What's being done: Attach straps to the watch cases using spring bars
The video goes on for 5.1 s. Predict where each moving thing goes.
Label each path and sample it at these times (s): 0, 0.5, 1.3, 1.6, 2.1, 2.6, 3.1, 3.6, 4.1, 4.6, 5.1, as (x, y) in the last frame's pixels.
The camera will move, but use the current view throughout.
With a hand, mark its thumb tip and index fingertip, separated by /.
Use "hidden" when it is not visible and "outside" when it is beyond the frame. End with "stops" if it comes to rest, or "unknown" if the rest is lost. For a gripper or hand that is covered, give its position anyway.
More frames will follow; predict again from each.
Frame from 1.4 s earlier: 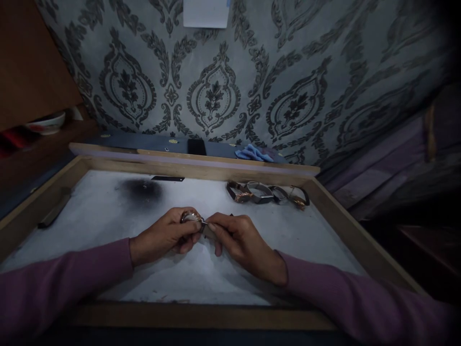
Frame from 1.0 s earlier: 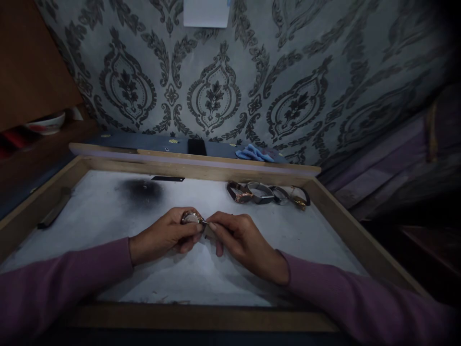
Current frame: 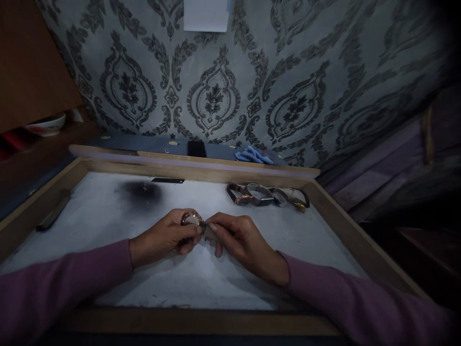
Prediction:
right hand: (209, 226)/(203, 237) (210, 223)/(206, 233) (211, 222)/(208, 232) (210, 223)/(207, 233) (209, 224)/(208, 237) (209, 224)/(207, 236) (210, 220)/(208, 232) (210, 220)/(209, 233) (210, 220)/(209, 232) stops

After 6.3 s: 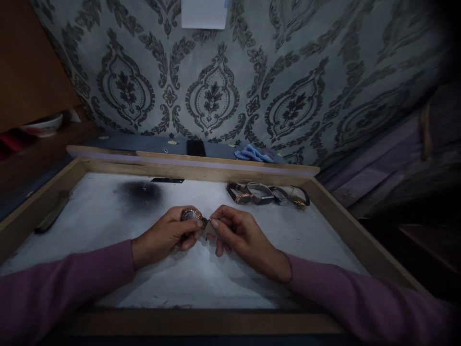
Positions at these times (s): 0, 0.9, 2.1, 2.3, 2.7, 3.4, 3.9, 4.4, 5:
right hand: (209, 222)/(212, 230) (209, 222)/(212, 231) (209, 224)/(207, 236) (208, 224)/(207, 238) (208, 223)/(207, 235) (208, 224)/(205, 237) (207, 226)/(205, 239) (208, 227)/(206, 241) (208, 228)/(206, 243)

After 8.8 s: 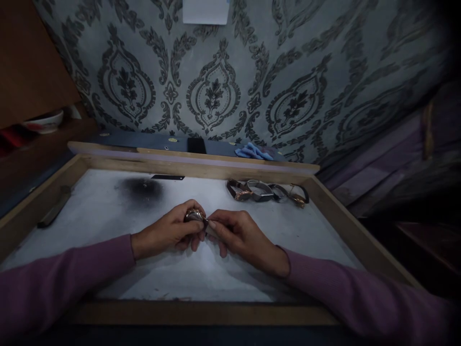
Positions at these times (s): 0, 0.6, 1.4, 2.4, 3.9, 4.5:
right hand: (207, 223)/(208, 236) (207, 223)/(206, 233) (208, 221)/(204, 226) stops

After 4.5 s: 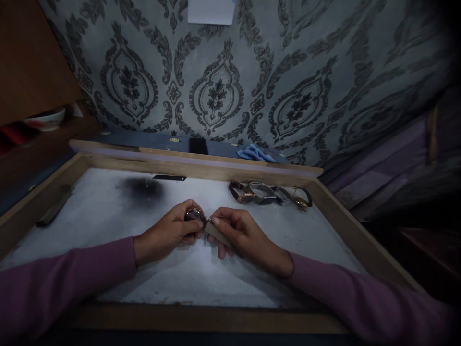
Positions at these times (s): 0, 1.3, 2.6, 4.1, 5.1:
leather strap with beige lining: (215, 231) (214, 231) (213, 224) (218, 218) (216, 222)
left hand: (207, 225)/(201, 219) (208, 225)/(202, 219) (207, 214)/(201, 216) (215, 226)/(207, 227) (214, 222)/(204, 230)
right hand: (209, 218)/(209, 230) (208, 220)/(209, 233) (211, 217)/(212, 226) (221, 212)/(210, 212) (218, 216)/(207, 217)

